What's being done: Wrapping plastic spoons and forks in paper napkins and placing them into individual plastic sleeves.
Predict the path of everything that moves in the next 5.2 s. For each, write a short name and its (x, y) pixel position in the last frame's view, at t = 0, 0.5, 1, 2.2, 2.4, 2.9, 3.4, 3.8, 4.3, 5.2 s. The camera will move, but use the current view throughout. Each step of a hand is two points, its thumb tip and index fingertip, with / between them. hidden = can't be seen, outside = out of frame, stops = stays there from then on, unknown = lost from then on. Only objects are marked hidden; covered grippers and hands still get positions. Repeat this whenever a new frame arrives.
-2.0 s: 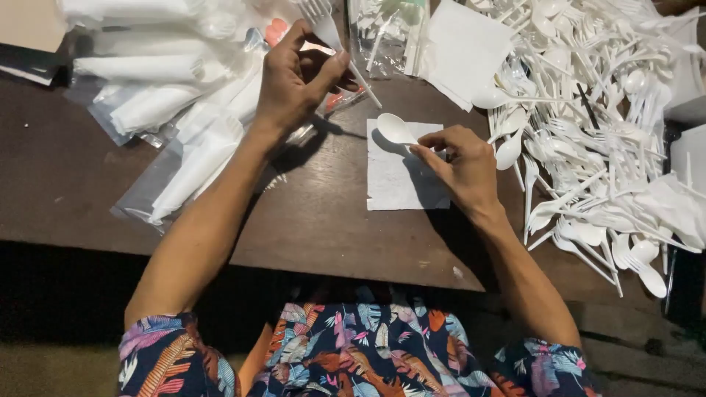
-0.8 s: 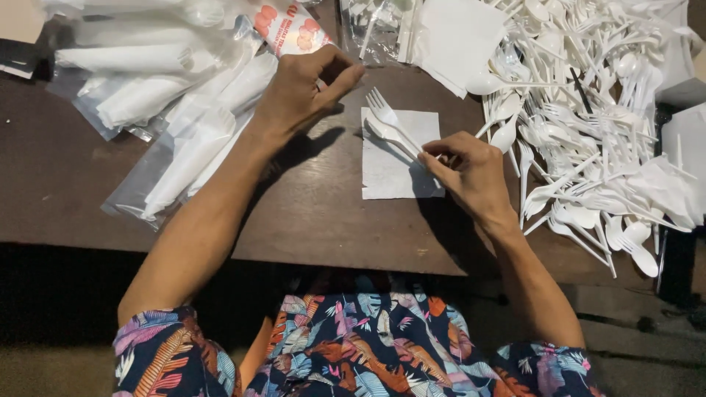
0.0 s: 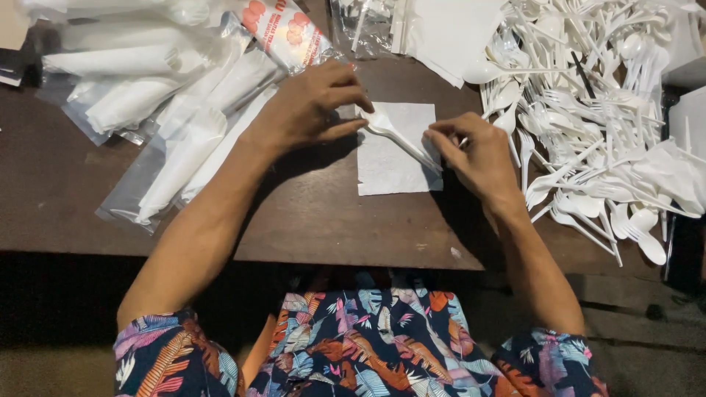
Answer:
white paper napkin: (398, 150) (405, 146) (417, 138) stops
left hand: (366, 120)/(363, 110) (370, 185)/(370, 178) (406, 147)/(409, 140) (410, 174)/(416, 142) (411, 173)/(413, 139) (410, 170)/(410, 139) (413, 173)/(409, 144) (408, 178)/(404, 148) stops

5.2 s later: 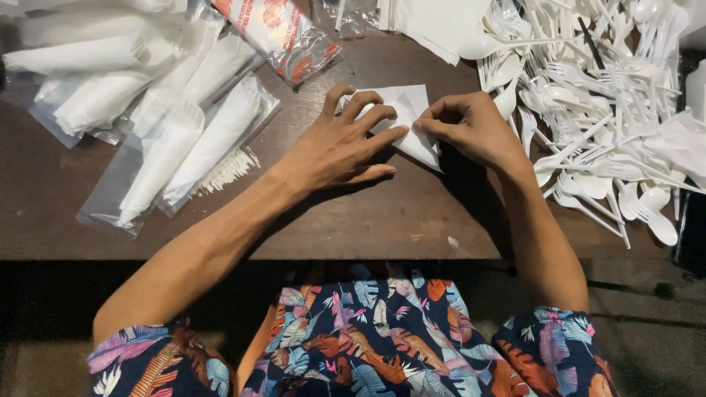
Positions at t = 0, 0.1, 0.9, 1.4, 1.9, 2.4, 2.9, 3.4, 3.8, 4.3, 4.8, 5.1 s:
white plastic fork: hidden hidden hidden hidden hidden hidden hidden hidden (387, 109) (385, 81) (410, 124) (409, 128)
white paper napkin: (404, 121) (405, 121) (405, 120) (407, 120) (399, 129) (402, 126) (395, 128) (391, 130) (384, 109) (386, 97) (391, 140) (390, 140)
left hand: (396, 172)/(396, 135) (396, 171)/(400, 134) (394, 181)/(399, 135) (393, 183)/(396, 135) (391, 181)/(390, 138) (391, 180)/(391, 137) (393, 182)/(380, 144) (384, 144)/(346, 142) (389, 142)/(368, 148) (396, 111)/(390, 103) (403, 155)/(402, 143) (395, 145)/(394, 130)
right hand: (416, 124)/(421, 126) (414, 127)/(419, 126) (420, 96)/(427, 92) (427, 96)/(431, 83) (403, 122)/(411, 86) (421, 113)/(430, 89) (410, 143)/(412, 106) (397, 151)/(405, 123) (390, 134)/(402, 118) (383, 134)/(416, 82) (414, 115)/(416, 104) (420, 107)/(426, 97)

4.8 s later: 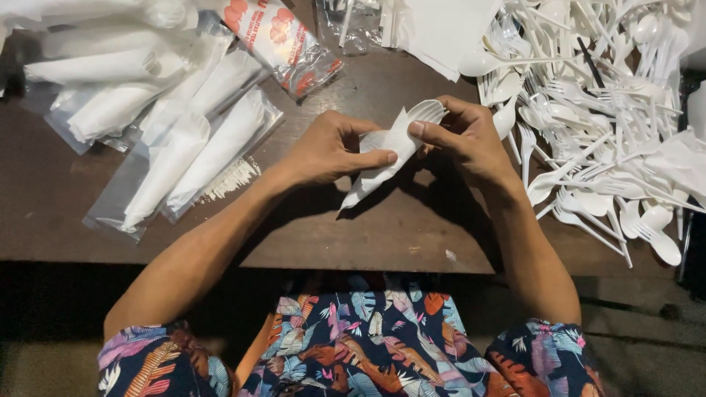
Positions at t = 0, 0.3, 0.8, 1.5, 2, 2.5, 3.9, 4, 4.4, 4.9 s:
white paper napkin: (387, 151) (385, 152) (389, 140) (389, 153) (389, 147) (397, 156) (412, 153) stops
left hand: (397, 167)/(398, 155) (391, 156)/(390, 142) (384, 136)/(380, 134) (392, 135)/(386, 121) (396, 154)/(397, 132) (397, 164)/(401, 145) (376, 149)/(382, 141) (375, 151)/(381, 142) (390, 159)/(393, 145) (379, 143)/(377, 119)
right hand: (410, 127)/(413, 117) (416, 120)/(423, 111) (419, 115)/(427, 109) (419, 121)/(426, 112) (415, 119)/(423, 110) (406, 160)/(404, 139) (434, 155)/(434, 146) (434, 156)/(435, 147) (437, 147)/(434, 129) (440, 132)/(441, 116)

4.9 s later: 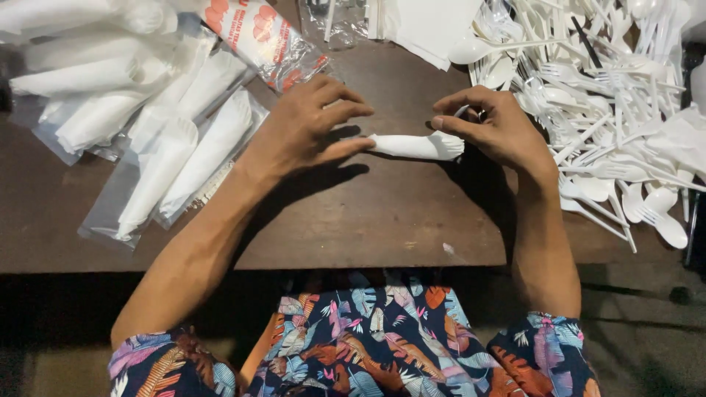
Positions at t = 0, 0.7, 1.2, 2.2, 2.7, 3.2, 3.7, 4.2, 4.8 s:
clear plastic sleeve: hidden hidden hidden (297, 10) (340, 50) (342, 149) (333, 152) (339, 80) (329, 85)
left hand: (371, 141)/(368, 116) (278, 58)/(262, 64) (252, 35)/(243, 49) (277, 74)/(248, 17) (335, 83)/(336, 64) (360, 87)/(347, 61) (346, 94)/(338, 86) (353, 46)/(345, 34) (341, 39)/(350, 36)
right hand: (433, 126)/(434, 110) (293, 84)/(283, 63) (289, 23)/(262, 12) outside (344, 0)/outside (370, 2)/outside (366, 97)/(370, 88) (366, 19)/outside (361, 26)/(353, 8)

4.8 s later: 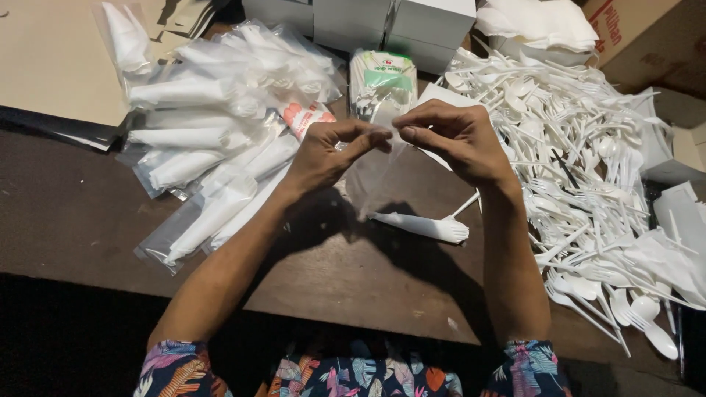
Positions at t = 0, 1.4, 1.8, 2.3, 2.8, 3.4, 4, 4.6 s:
clear plastic sleeve: (375, 165) (381, 167) (375, 164) (374, 169) (368, 162) (365, 171) (365, 175) (348, 181)
left hand: (384, 139)/(391, 138) (384, 167)/(387, 144) (390, 177)/(394, 138) (388, 163)/(389, 153) (369, 141)/(372, 140) (376, 154)/(378, 152) (379, 158)/(379, 157) (398, 178)/(388, 151)
right hand: (399, 133)/(395, 122) (411, 167)/(399, 137) (405, 165)/(400, 151) (417, 163)/(406, 147) (433, 179)/(425, 164) (423, 228)/(424, 224) (420, 236)/(423, 227) (426, 223)/(426, 219)

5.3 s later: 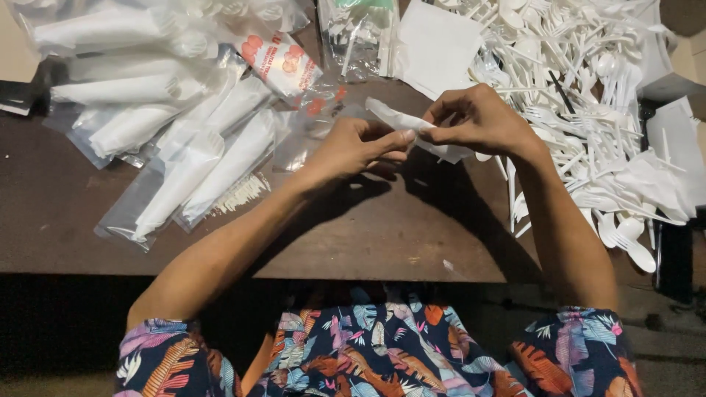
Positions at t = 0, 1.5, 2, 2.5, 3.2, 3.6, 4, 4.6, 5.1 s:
white paper napkin: (417, 129) (422, 145) (426, 142) (426, 123) (428, 133) (422, 131) (415, 142) (417, 144) (419, 135)
left hand: (416, 138)/(406, 143) (400, 110)/(404, 111) (383, 153)/(404, 136) (406, 136)/(395, 136) (406, 149)/(400, 150) (403, 134)/(403, 131) (397, 140)/(398, 129) (409, 165)/(409, 153) (407, 152)/(407, 141)
right hand: (424, 140)/(425, 130) (452, 123)/(460, 110) (452, 118)/(462, 108) (445, 119)/(455, 109) (439, 126)/(449, 111) (438, 129)/(446, 112) (437, 134)/(446, 117) (437, 135)/(445, 119) (427, 141)/(429, 118)

